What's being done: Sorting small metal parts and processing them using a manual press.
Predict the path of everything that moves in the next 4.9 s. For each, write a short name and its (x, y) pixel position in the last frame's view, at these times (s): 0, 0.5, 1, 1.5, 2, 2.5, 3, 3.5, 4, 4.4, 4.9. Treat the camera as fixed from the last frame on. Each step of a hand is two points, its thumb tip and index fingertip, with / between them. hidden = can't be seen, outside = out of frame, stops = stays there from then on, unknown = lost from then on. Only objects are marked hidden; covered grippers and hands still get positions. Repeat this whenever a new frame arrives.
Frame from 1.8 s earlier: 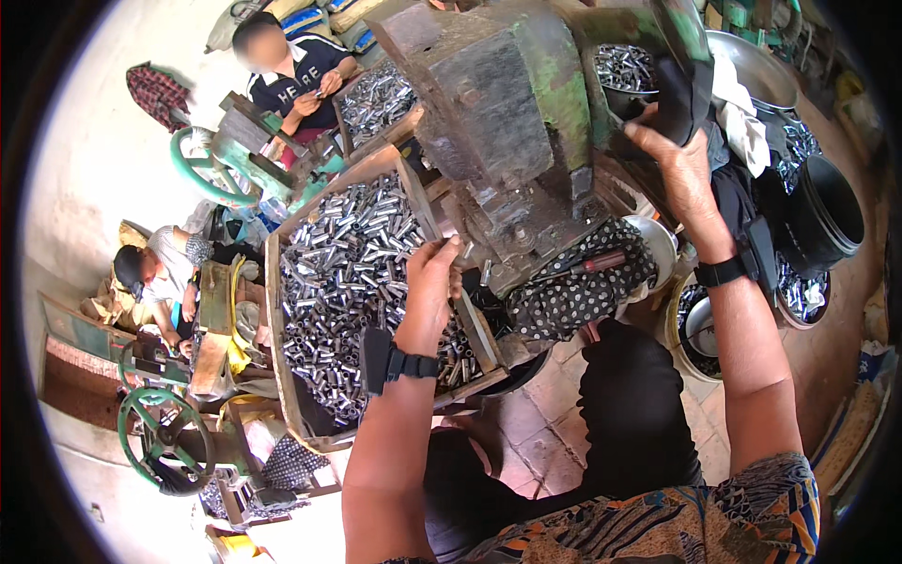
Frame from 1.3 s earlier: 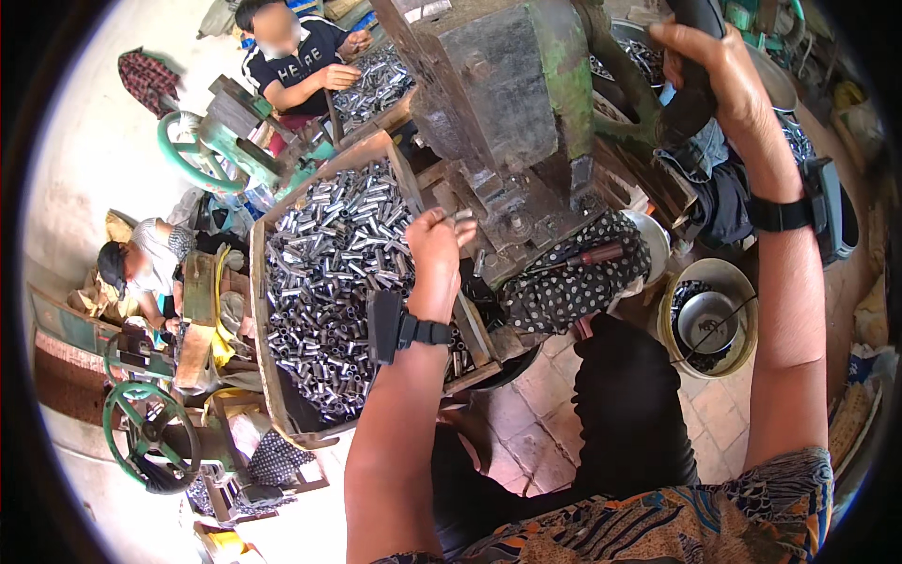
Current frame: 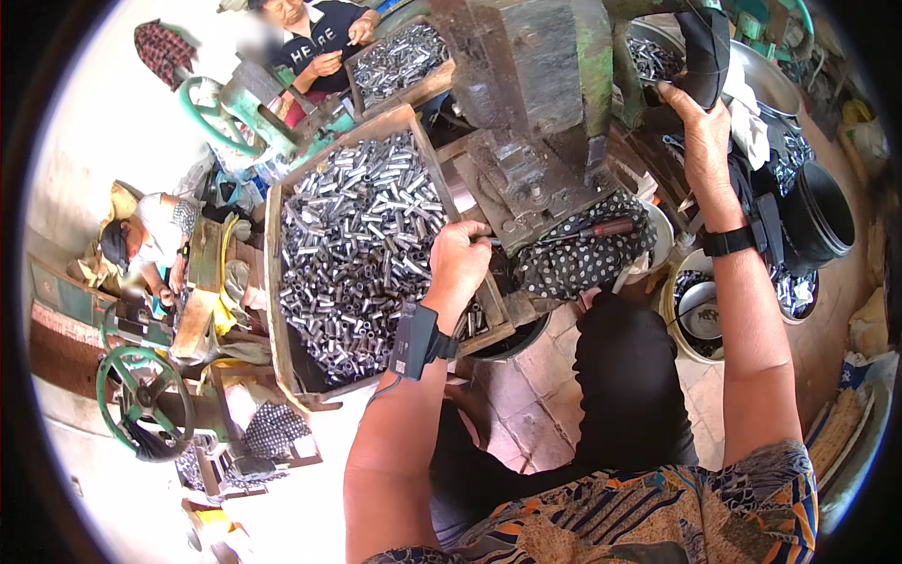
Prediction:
small metal tube piece: (483, 237) (397, 275) hidden hidden hidden hidden hidden hidden hidden hidden hidden
shiny metal tube: hidden hidden hidden hidden (425, 271) (424, 293) (430, 293) (426, 284) (429, 279) (421, 286) (422, 292)
left hand: (480, 236)/(478, 228) (410, 268)/(413, 264) (442, 304)/(441, 295) (439, 305)/(437, 291) (417, 286)/(421, 280) (417, 295)/(423, 289) (424, 294)/(428, 293) (411, 292)/(409, 283) (422, 292)/(422, 283) (402, 286)/(411, 285) (407, 290)/(415, 288)
right hand: (665, 94)/(670, 87) (587, 200)/(580, 181) (456, 264)/(452, 256) (451, 277)/(453, 263) (433, 279)/(426, 268) (432, 298)/(418, 279) (440, 301)/(426, 281) (439, 286)/(431, 277) (433, 274)/(430, 270) (431, 277)/(426, 274) (428, 279)/(420, 267)

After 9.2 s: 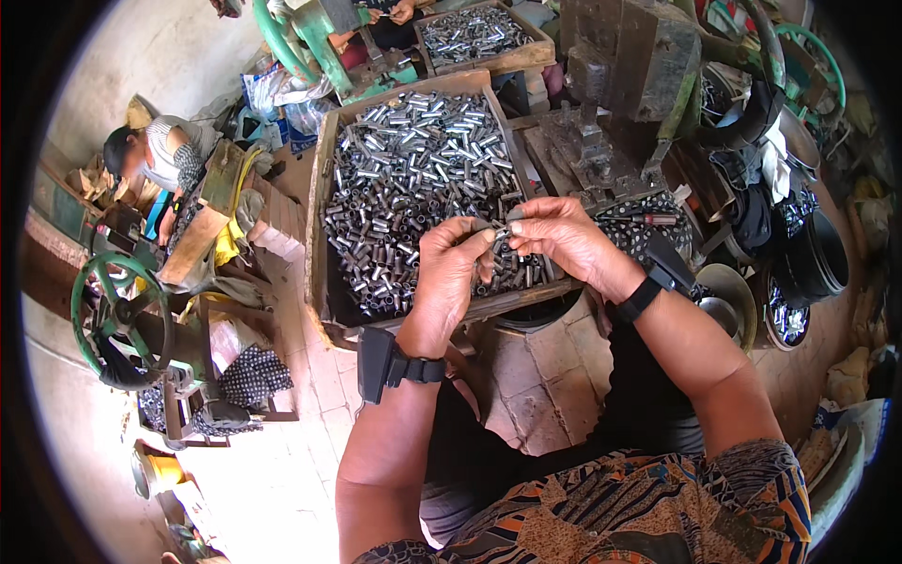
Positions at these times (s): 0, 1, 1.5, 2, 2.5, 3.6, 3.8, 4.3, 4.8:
shiny metal tube: (503, 230) (526, 228) (531, 224) (542, 204) (555, 148) (542, 156) (539, 162) (550, 150) (558, 146)
dark metal sleeve: (482, 228) (512, 229) (514, 228) (524, 201) (540, 150) (534, 158) (531, 163) (540, 151) (549, 148)
left hand: (489, 231)/(488, 230) (520, 226)/(519, 224) (523, 223)/(524, 219) (530, 202)/(533, 196) (546, 149)/(543, 144) (553, 161)/(544, 162) (542, 161)/(540, 165) (541, 150)/(540, 144) (564, 146)/(556, 136)
right hand: (519, 222)/(514, 216) (539, 222)/(534, 217) (683, 159)/(690, 134) (723, 122)/(731, 113) (741, 93)/(740, 95) (722, 115)/(725, 116) (723, 118)/(723, 116) (750, 72)/(751, 75) (728, 111)/(729, 112)

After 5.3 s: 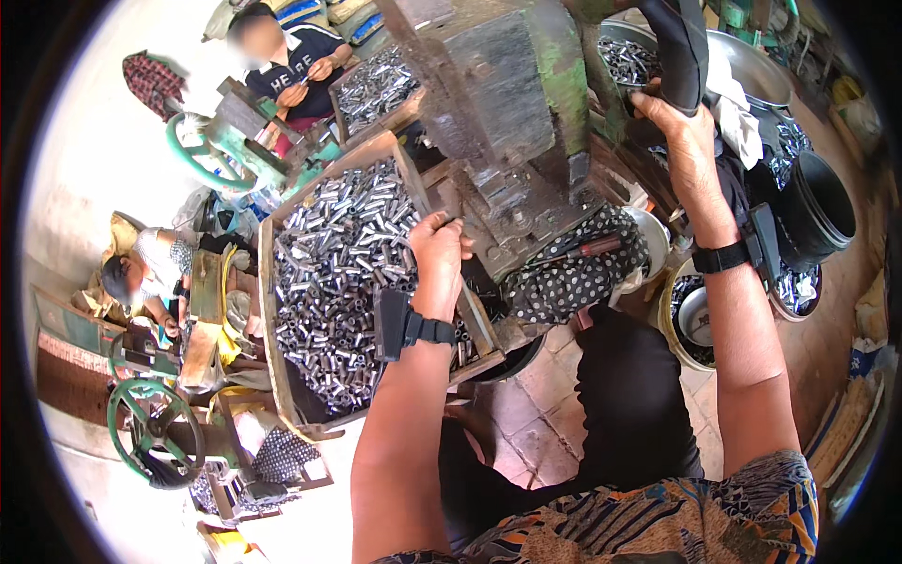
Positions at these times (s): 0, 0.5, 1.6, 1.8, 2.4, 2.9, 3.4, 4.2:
shiny metal tube: (454, 220) (379, 299) hidden hidden hidden hidden hidden hidden
dark metal sleeve: (444, 224) (374, 306) hidden hidden hidden hidden hidden hidden
dark metal sleeve: hidden hidden hidden (397, 313) (390, 325) (382, 325) (387, 327) (395, 335)
shiny metal tube: hidden hidden hidden (418, 299) (409, 324) (418, 300) (406, 321) (409, 335)
left hand: (458, 221)/(453, 215) (386, 304)/(385, 295) (416, 318)/(414, 305) (399, 320)/(398, 308) (397, 330)/(399, 325) (388, 327)/(387, 323) (393, 331)/(389, 325) (396, 335)/(404, 332)
right hand: (641, 104)/(644, 96) (545, 253)/(538, 232) (445, 300)/(429, 296) (435, 303)/(424, 291) (417, 330)/(403, 310) (423, 304)/(418, 298) (417, 311)/(417, 307) (417, 327)/(418, 329)

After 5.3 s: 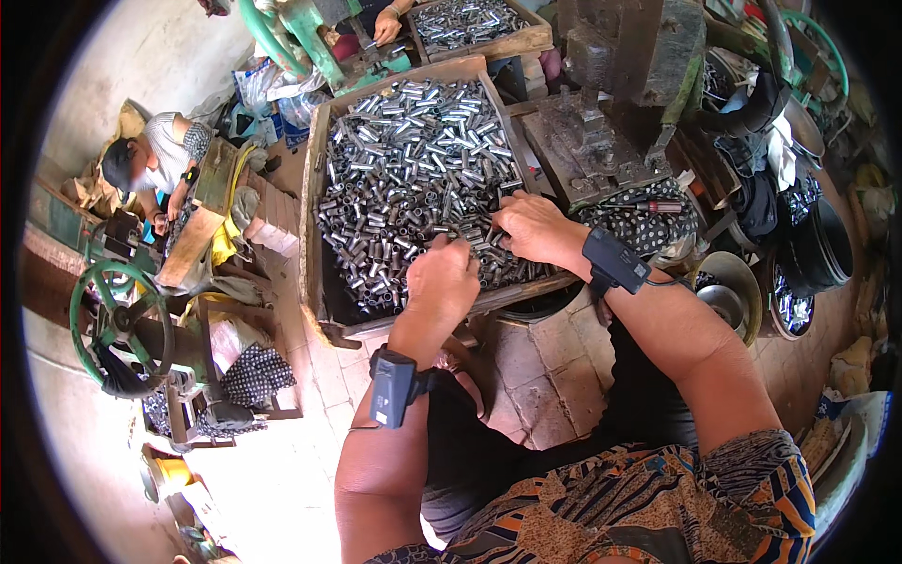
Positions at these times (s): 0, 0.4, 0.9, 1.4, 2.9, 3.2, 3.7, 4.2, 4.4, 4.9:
press handwheel with black wrapped rim: (768, 93) (768, 93) (768, 93) (768, 93) (768, 93) (768, 93) (768, 93) (768, 93) (765, 90) (770, 64)
shiny metal tube: (498, 230) (495, 227) (493, 226) (493, 232) (496, 227) (506, 229) (523, 222) (521, 212) (536, 205) (558, 138)
dark metal sleeve: hidden (450, 239) (460, 228) (474, 229) (478, 224) (493, 229) (506, 226) (504, 214) (518, 204) (545, 142)
left hand: (470, 261)/(464, 253) (463, 266)/(461, 258) (468, 236)/(469, 232) (481, 236)/(483, 230) (490, 233)/(485, 230) (500, 235)/(500, 233) (515, 225)/(512, 222) (509, 216)/(509, 211) (525, 202)/(528, 198) (550, 143)/(549, 138)
right hand: (507, 241)/(506, 231) (508, 239)/(506, 229) (503, 231)/(501, 225) (498, 239)/(493, 227) (512, 212)/(510, 218) (514, 214)/(513, 220) (559, 179)/(551, 191) (775, 118)/(797, 100) (737, 106)/(748, 94) (747, 80)/(746, 82)

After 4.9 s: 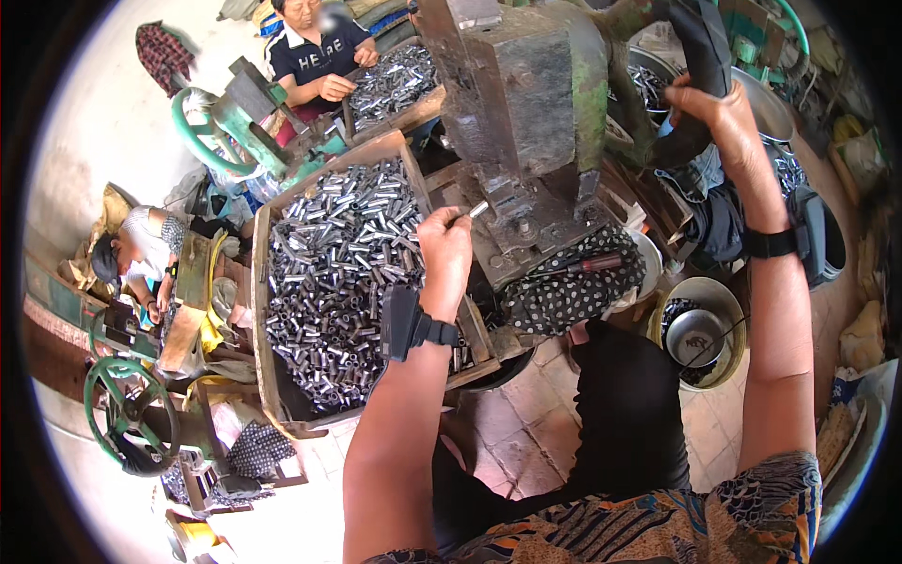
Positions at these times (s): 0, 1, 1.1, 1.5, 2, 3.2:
press handwheel with black wrapped rim: (700, 59) (702, 75) (699, 77) (704, 82) (701, 85) (697, 97)
shiny metal tube: (478, 210) (480, 203) (476, 207) (459, 248) (477, 204) (396, 298)
dark metal sleeve: (464, 217) (468, 208) (463, 214) (449, 242) (466, 207) (390, 306)
left hand: (470, 218)/(468, 212) (477, 205)/(474, 203) (469, 215)/(464, 213) (455, 237)/(456, 233) (469, 201)/(464, 194) (403, 304)/(394, 290)
right hand: (674, 91)/(676, 91) (666, 103)/(670, 97) (661, 110)/(665, 108) (667, 105)/(665, 103) (674, 38)/(674, 34) (663, 163)/(668, 144)

